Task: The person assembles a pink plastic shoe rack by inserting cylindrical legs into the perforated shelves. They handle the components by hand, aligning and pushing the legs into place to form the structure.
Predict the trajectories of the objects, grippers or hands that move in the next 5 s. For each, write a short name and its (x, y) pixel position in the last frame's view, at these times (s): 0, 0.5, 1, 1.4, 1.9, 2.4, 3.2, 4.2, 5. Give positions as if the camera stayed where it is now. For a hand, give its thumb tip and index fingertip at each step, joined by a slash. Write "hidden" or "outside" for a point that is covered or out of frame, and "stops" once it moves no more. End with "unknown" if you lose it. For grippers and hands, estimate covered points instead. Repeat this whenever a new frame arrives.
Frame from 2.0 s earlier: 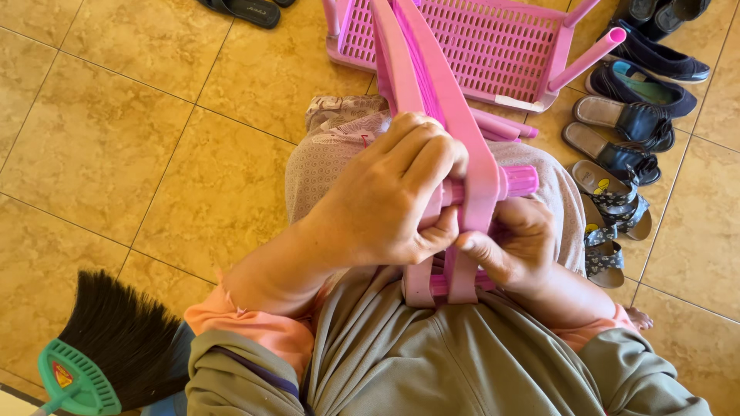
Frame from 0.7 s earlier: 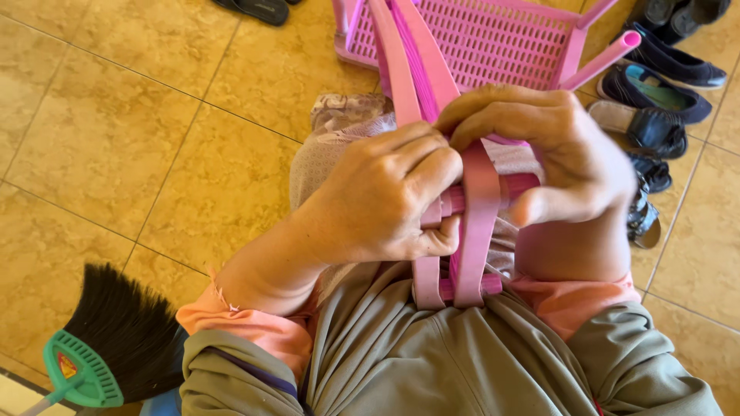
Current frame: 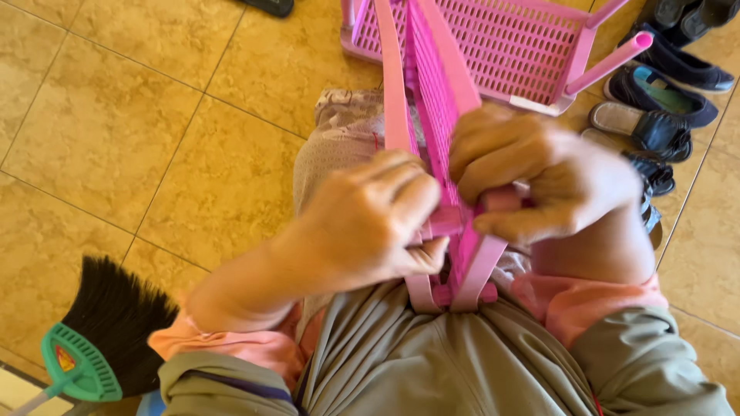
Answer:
pink perforated shelf with corner pegs: (399, 116) (422, 124) (425, 124) (415, 118) (395, 79) (456, 31) (423, 40) (398, 56) (403, 40)
pink perforated shelf with corner holes: (449, 110) (481, 112) (482, 112) (479, 107) (480, 84) (531, 45) (517, 58) (501, 53) (483, 39)
left hand: (446, 228)/(422, 200) (470, 237)/(410, 155) (448, 214)/(404, 116) (436, 214)/(393, 102) (418, 123)/(371, 8) (505, 217)/(506, 142) (465, 168)/(484, 129) (424, 111)/(421, 88) (421, 115)/(427, 107)
right hand: (478, 230)/(469, 205) (509, 238)/(562, 124) (466, 221)/(584, 139) (461, 207)/(538, 115) (443, 275)/(455, 237) (468, 185)/(489, 148) (510, 160)/(534, 105) (456, 101)/(474, 83) (452, 92)/(455, 88)

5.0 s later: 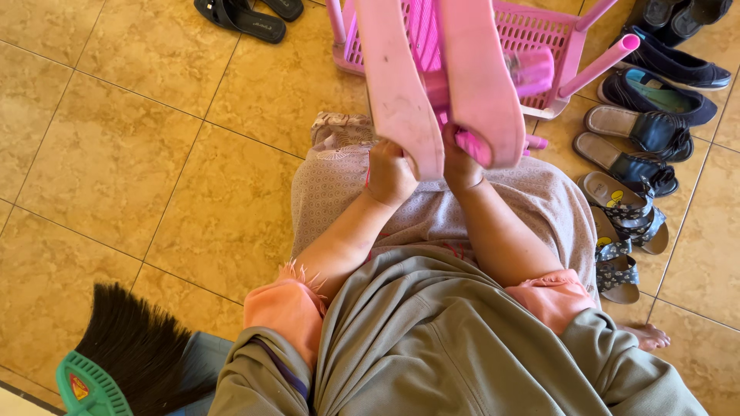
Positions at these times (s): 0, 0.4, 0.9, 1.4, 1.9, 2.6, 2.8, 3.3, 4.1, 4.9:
pink perforated shelf with corner pegs: (395, 75) (345, 67) (335, 79) (368, 82) (272, 74) (269, 79) (256, 84) (206, 132) (231, 150) (218, 163)
pink perforated shelf with corner holes: (472, 69) (505, 56) (460, 62) (473, 72) (524, 36) (449, 22) outside (278, 127) (312, 145) (319, 166)
left hand: (417, 142)/(421, 135) (410, 133)/(406, 125) (403, 129)/(406, 133) (409, 125)/(411, 129) (366, 120)/(368, 120) (311, 134)/(257, 90) (291, 140)/(251, 100) (265, 157)/(249, 130) (264, 153)/(249, 127) (270, 162)/(265, 144)
right hand: (446, 119)/(449, 115) (464, 110)/(456, 112) (449, 104)/(450, 97) (425, 114)/(428, 108) (472, 74)/(477, 54) (341, 102)/(341, 100) (308, 118)/(305, 111) (298, 148)/(284, 145) (296, 170)/(291, 171) (315, 196)/(316, 202)

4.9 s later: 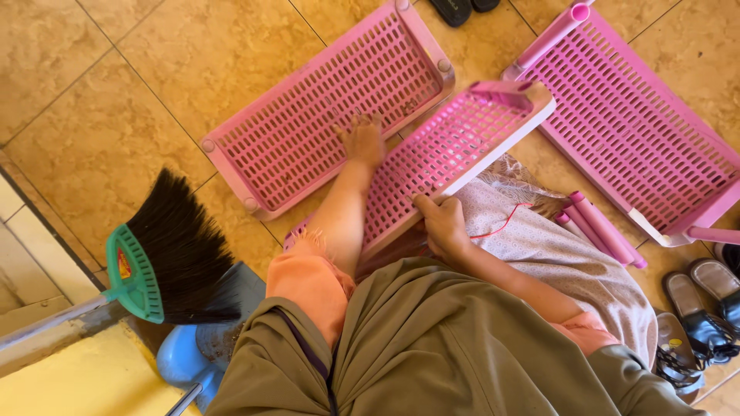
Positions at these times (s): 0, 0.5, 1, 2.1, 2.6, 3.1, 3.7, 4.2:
pink perforated shelf with corner pegs: (330, 112) (317, 100) stops
pink perforated shelf with corner holes: (434, 168) (476, 125) (582, 161) (732, 68) (712, 46) (711, 65) (714, 70) (710, 56)
left hand: (374, 133)/(377, 113) (459, 145)/(467, 117) (517, 224)/(503, 238) (676, 120)/(678, 107) (653, 112)/(656, 88) (650, 111)/(651, 95) (649, 110)/(649, 100) (659, 110)/(660, 94)
right hand: (415, 195)/(411, 200) (445, 185)/(440, 184) (555, 200)/(567, 185) (706, 149)/(712, 140) outside outside outside outside

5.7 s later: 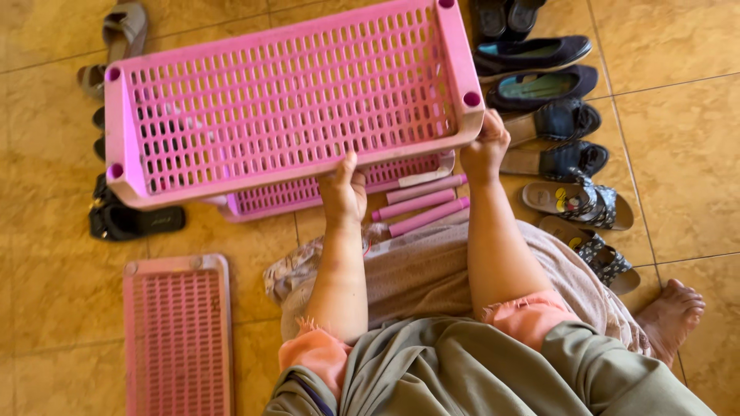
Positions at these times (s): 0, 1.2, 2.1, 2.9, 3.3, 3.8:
pink perforated shelf with corner holes: (291, 104) (252, 106) (275, 90) (272, 94) (271, 102) (257, 106)
left hand: (348, 154)/(340, 142) (318, 171)/(301, 151) (324, 168)/(305, 143) (324, 167)/(301, 140) (321, 172)/(303, 150) (322, 170)/(305, 150)
right hand: (464, 121)/(465, 119) (435, 150)/(438, 136) (451, 33)/(439, 28) (454, 53)/(440, 48) (440, 65)/(439, 60) (423, 152)/(438, 123)

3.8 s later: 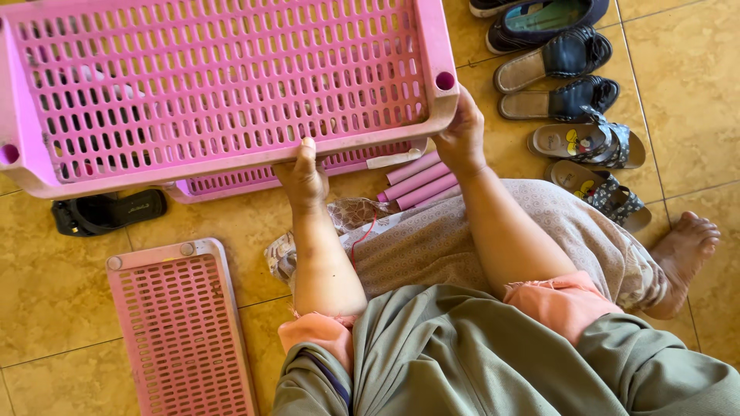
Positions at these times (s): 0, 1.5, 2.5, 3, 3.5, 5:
pink perforated shelf with corner holes: (225, 75) (347, 86) (360, 83) (336, 113) (345, 124) (329, 122)
pink shelf with attached legs: (254, 179) (254, 179) (398, 138) (350, 168) (320, 171) (302, 166)
left hand: (308, 141)/(287, 120) (268, 166)/(262, 155) (340, 200)/(330, 191) (346, 183)/(324, 175) (361, 165)/(354, 151) (315, 153)/(323, 142)
right hand: (419, 113)/(434, 79) (402, 103)/(403, 105) (348, 151)/(353, 149) (379, 121)/(374, 125) (374, 140)/(369, 134) (334, 156)/(334, 150)

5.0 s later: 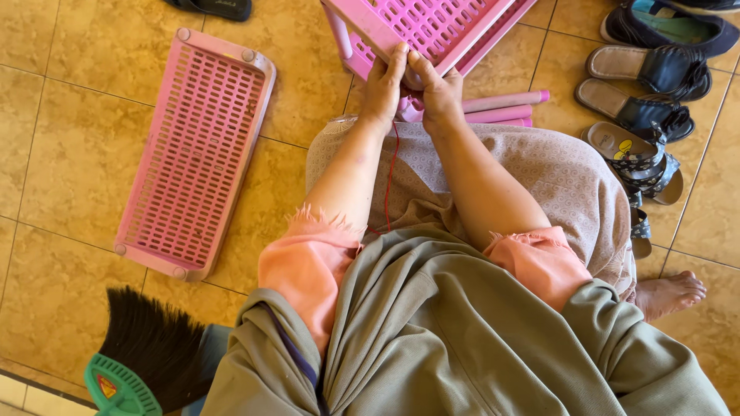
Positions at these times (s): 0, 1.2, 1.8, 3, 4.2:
pink perforated shelf with corner holes: (428, 21) outside (499, 8) outside outside
pink shelf with attached legs: (376, 58) (447, 50) (475, 88) (478, 108) (482, 105)
left hand: (398, 48)/(406, 45) (399, 31)/(378, 3) (415, 35)/(425, 45) (410, 66)/(423, 78) (412, 59)/(420, 71)
right hand: (417, 58)/(417, 55) (501, 44)/(505, 37) (458, 61)/(444, 48) (426, 70)/(415, 74) (424, 72)/(416, 74)

